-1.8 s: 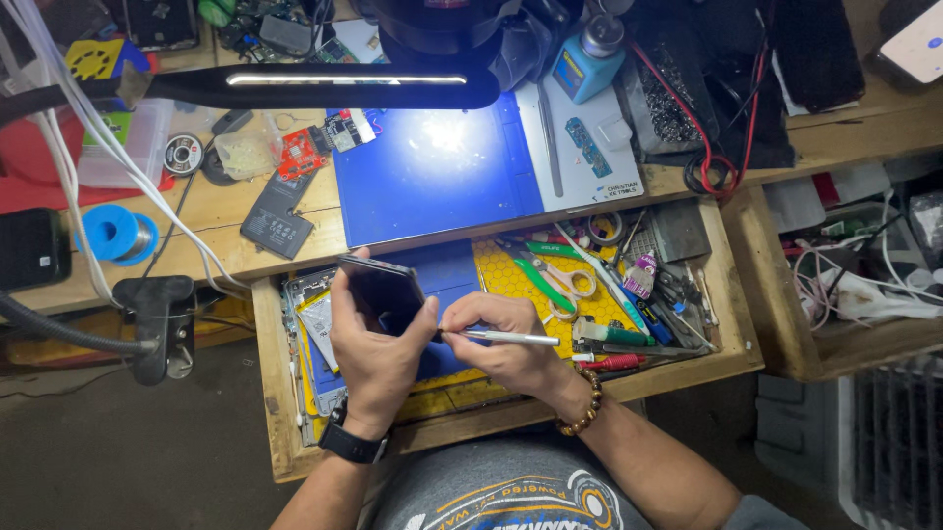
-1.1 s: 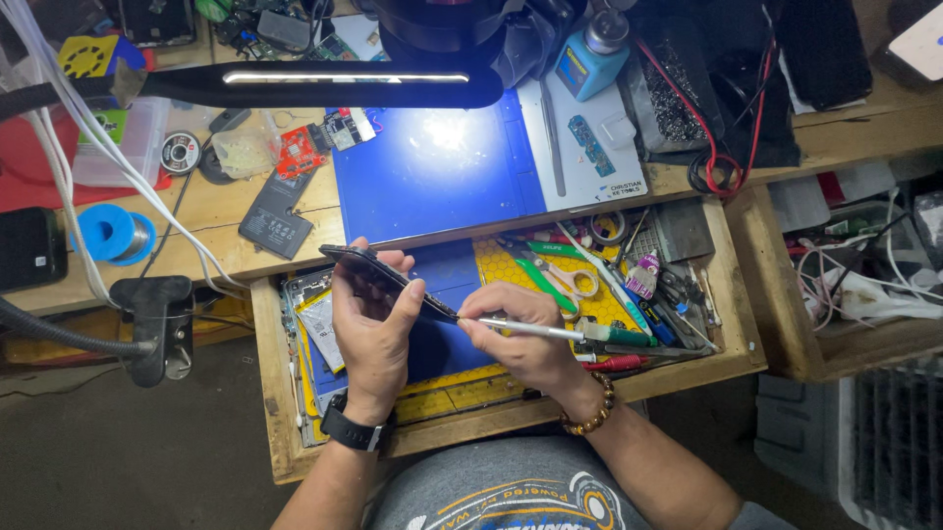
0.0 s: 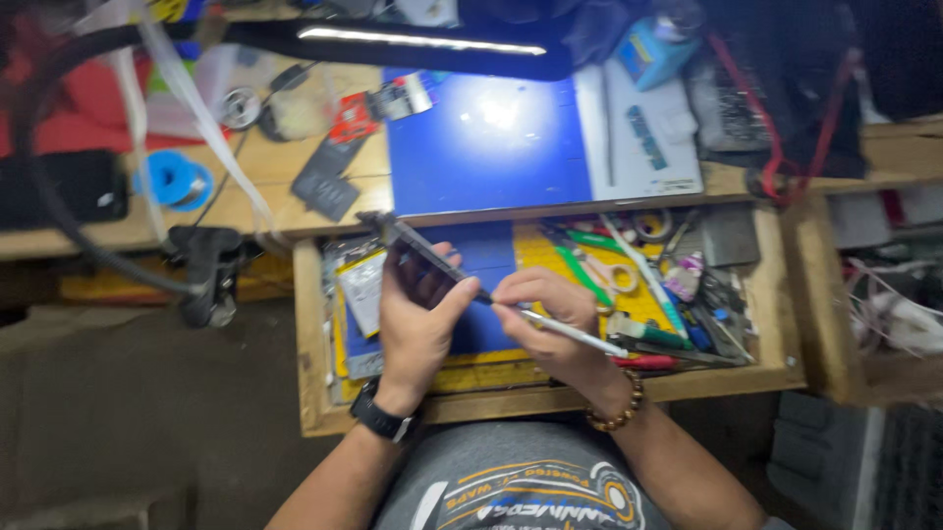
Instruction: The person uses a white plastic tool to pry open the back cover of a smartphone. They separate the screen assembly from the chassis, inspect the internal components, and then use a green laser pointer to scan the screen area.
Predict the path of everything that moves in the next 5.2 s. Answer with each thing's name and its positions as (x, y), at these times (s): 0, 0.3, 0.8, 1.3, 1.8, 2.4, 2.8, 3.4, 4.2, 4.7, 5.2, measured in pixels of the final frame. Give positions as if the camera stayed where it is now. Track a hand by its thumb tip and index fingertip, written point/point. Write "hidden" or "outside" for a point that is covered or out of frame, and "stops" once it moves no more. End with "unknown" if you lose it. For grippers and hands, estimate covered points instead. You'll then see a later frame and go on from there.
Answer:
silver-white pen-shaped pry tool: (560, 328) (559, 318) (561, 317) (565, 302) (564, 303) (556, 340) (558, 329) (570, 314) (562, 355) (571, 340) (566, 329)
left hand: (469, 284)/(420, 241) (472, 284)/(417, 240) (471, 284)/(416, 239) (469, 289)/(416, 239) (468, 286)/(417, 241) (472, 289)/(420, 245) (467, 289)/(421, 246) (456, 298)/(416, 238) (439, 298)/(427, 241) (439, 294)/(433, 250) (450, 292)/(431, 243)
right hand: (499, 307)/(504, 298) (500, 308)/(504, 301) (503, 309)/(504, 301) (508, 306)/(504, 298) (507, 303)/(504, 300) (502, 316)/(508, 307) (501, 316)/(506, 309) (509, 315)/(505, 307) (502, 324)/(507, 315) stops

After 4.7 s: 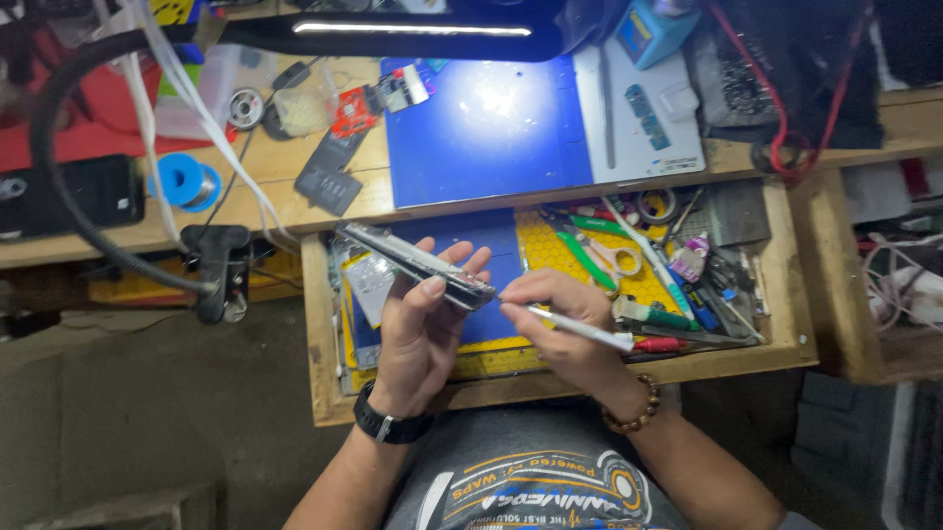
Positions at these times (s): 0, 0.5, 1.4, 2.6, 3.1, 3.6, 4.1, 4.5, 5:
black smartphone: (417, 266) (420, 259) (440, 267) (468, 276) (453, 269) (447, 264) (454, 255) (507, 276) (500, 272)
silver-white pen-shaped pry tool: (572, 325) (567, 315) (555, 314) (566, 287) (608, 301) (508, 396) (516, 390) (566, 366) (541, 347)
left hand: (437, 283)/(432, 241) (449, 281)/(431, 234) (491, 299)/(432, 235) (509, 317)/(459, 250) (477, 308)/(411, 228) (466, 288)/(412, 238) (471, 284)/(423, 239) (517, 343)/(469, 247) (525, 341)/(506, 271)
right hand: (506, 312)/(510, 301) (506, 311)/(509, 302) (507, 314)/(513, 305) (502, 298)/(509, 293) (553, 287)/(541, 279) (507, 332)/(496, 317) (506, 323)/(497, 291) (547, 308)/(535, 271) (512, 289)/(519, 257)

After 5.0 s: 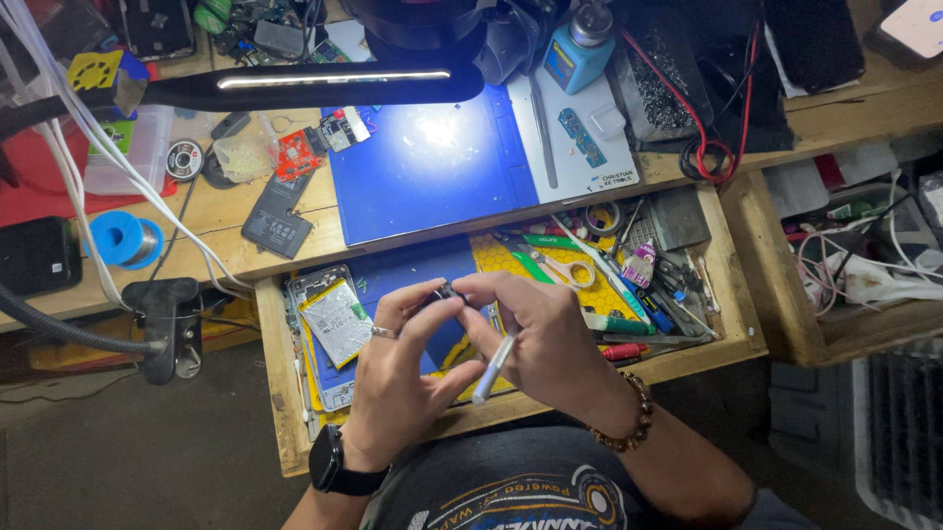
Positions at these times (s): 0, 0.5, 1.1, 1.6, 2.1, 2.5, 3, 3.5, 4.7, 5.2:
black smartphone: (448, 299) (432, 288) (422, 288) (426, 291) (427, 295) (426, 294) (416, 302) (414, 306) (420, 301) (418, 293)
silver-white pen-shaped pry tool: (495, 367) (493, 333) (573, 308) (542, 331) (547, 324) (548, 342) (538, 320) (540, 349) (530, 356) (518, 357)
left hand: (484, 361)/(453, 297) (470, 327)/(433, 282) (467, 318)/(429, 289) (469, 329)/(433, 288) (460, 326)/(437, 292) (454, 326)/(431, 289) (445, 323)/(420, 297) (433, 314)/(419, 298) (417, 293)/(422, 290) (452, 316)/(422, 298)
right hand: (461, 314)/(463, 282) (442, 314)/(440, 269) (510, 313)/(495, 305) (472, 322)/(477, 306) (477, 322)/(485, 310) (475, 330)/(478, 318) (475, 325)/(472, 315) (469, 340)/(475, 323) (462, 335)/(466, 315) (455, 340)/(456, 325)

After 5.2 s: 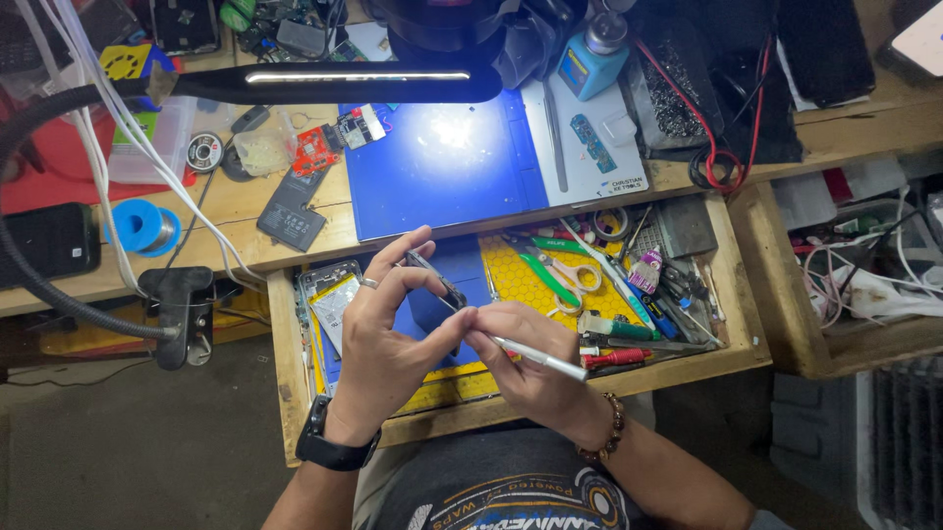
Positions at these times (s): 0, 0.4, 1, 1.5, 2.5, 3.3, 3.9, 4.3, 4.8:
black smartphone: (436, 287) (440, 289) (433, 290) (430, 286) (423, 284) (419, 288) (407, 290) (400, 293) (398, 315)
phone screen panel with grey metal backing: hidden hidden hidden hidden hidden (406, 302) (394, 306) (386, 316) (379, 336)
silver-white pen-shaped pry tool: (532, 355) (537, 336) (540, 360) (544, 356) (529, 338) (528, 322) (526, 327) (513, 355) (496, 290)
left hand: (468, 311)/(440, 292) (472, 317)/(444, 293) (469, 309)/(433, 287) (464, 305)/(433, 280) (448, 298)/(419, 271) (434, 300)/(412, 270) (420, 306)/(397, 271) (406, 317)/(385, 278) (405, 351)/(387, 310)
right hand: (470, 335)/(472, 320) (479, 333)/(476, 320) (478, 338)/(483, 321) (479, 335)/(481, 323) (470, 333)/(466, 327) (473, 326)/(467, 323) (473, 334)/(467, 327) (461, 345)/(461, 337) (496, 318)/(528, 334)

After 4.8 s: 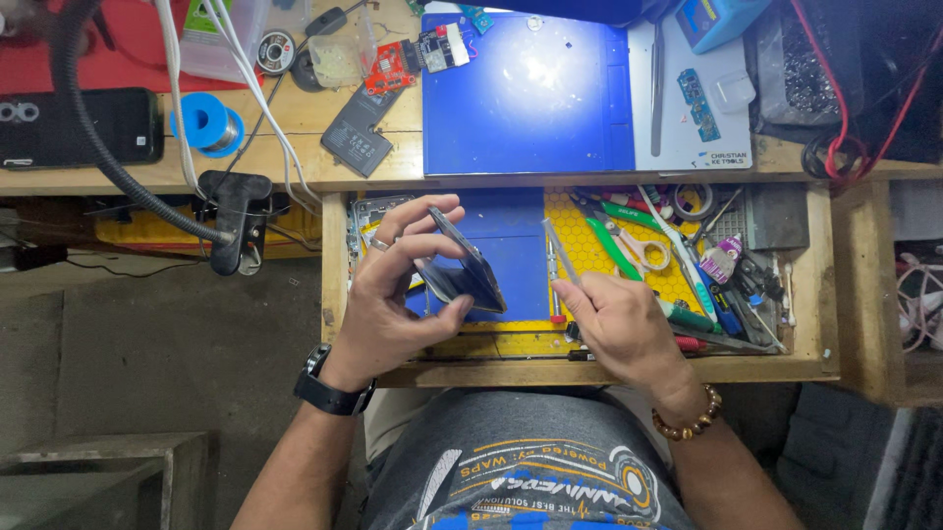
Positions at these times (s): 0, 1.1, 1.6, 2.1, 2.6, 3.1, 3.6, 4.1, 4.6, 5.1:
black smartphone: (470, 264) (501, 268) (515, 262) (545, 271) (572, 301) (561, 309) (566, 306) stops
phone screen panel with grey metal backing: (446, 281) (442, 296) (424, 298) (408, 279) (419, 265) (414, 275) (422, 269) stops
silver-white pen-shaped pry tool: (563, 258) (532, 236) stops
left hand: (468, 302)/(462, 256) (460, 338)/(426, 214) (450, 332)/(413, 237) (464, 304)/(442, 236) (465, 303)/(480, 286) (474, 305)/(485, 299) (472, 305)/(483, 296) (471, 303)/(482, 294) stops
right hand: (558, 286)/(587, 311) (489, 330)/(477, 216) (496, 321)/(494, 227) (507, 323)/(531, 225) (522, 339)/(569, 253) (517, 347)/(563, 265) (518, 342)/(559, 260) (522, 340)/(563, 259) stops

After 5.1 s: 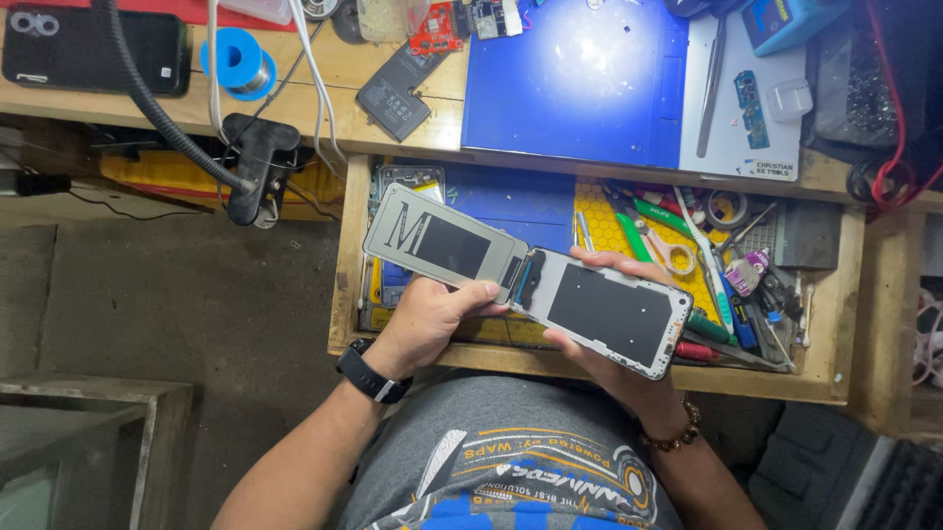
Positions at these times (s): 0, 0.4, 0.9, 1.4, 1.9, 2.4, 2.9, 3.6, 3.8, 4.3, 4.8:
black smartphone: (606, 311) (611, 302) (609, 306) (600, 315) (590, 318) (591, 316) (568, 329) (555, 328) (563, 324) (575, 318) (581, 320)
phone screen panel with grey metal backing: (443, 244) (441, 243) (437, 244) (439, 253) (441, 271) (438, 265) (458, 289) (449, 279) (442, 273) (435, 261) (437, 260)
left hand: (490, 285)/(502, 280) (488, 286)/(501, 276) (484, 284)/(497, 283) (490, 292)/(502, 298) (493, 288)/(512, 269) (491, 284)/(505, 277) (520, 301)/(511, 259) (499, 292)/(501, 288) (498, 288)/(500, 285) (494, 283)/(494, 260) (503, 285)/(495, 247)
right hand: (549, 337)/(612, 266) (556, 325)/(616, 252) (555, 327)/(615, 258) (548, 341)/(609, 274) (539, 344)/(596, 278) (539, 343)/(600, 274) (522, 354)/(580, 289) (509, 354)/(566, 283) (517, 351)/(570, 273) (525, 350)/(577, 268) (526, 355)/(588, 274)

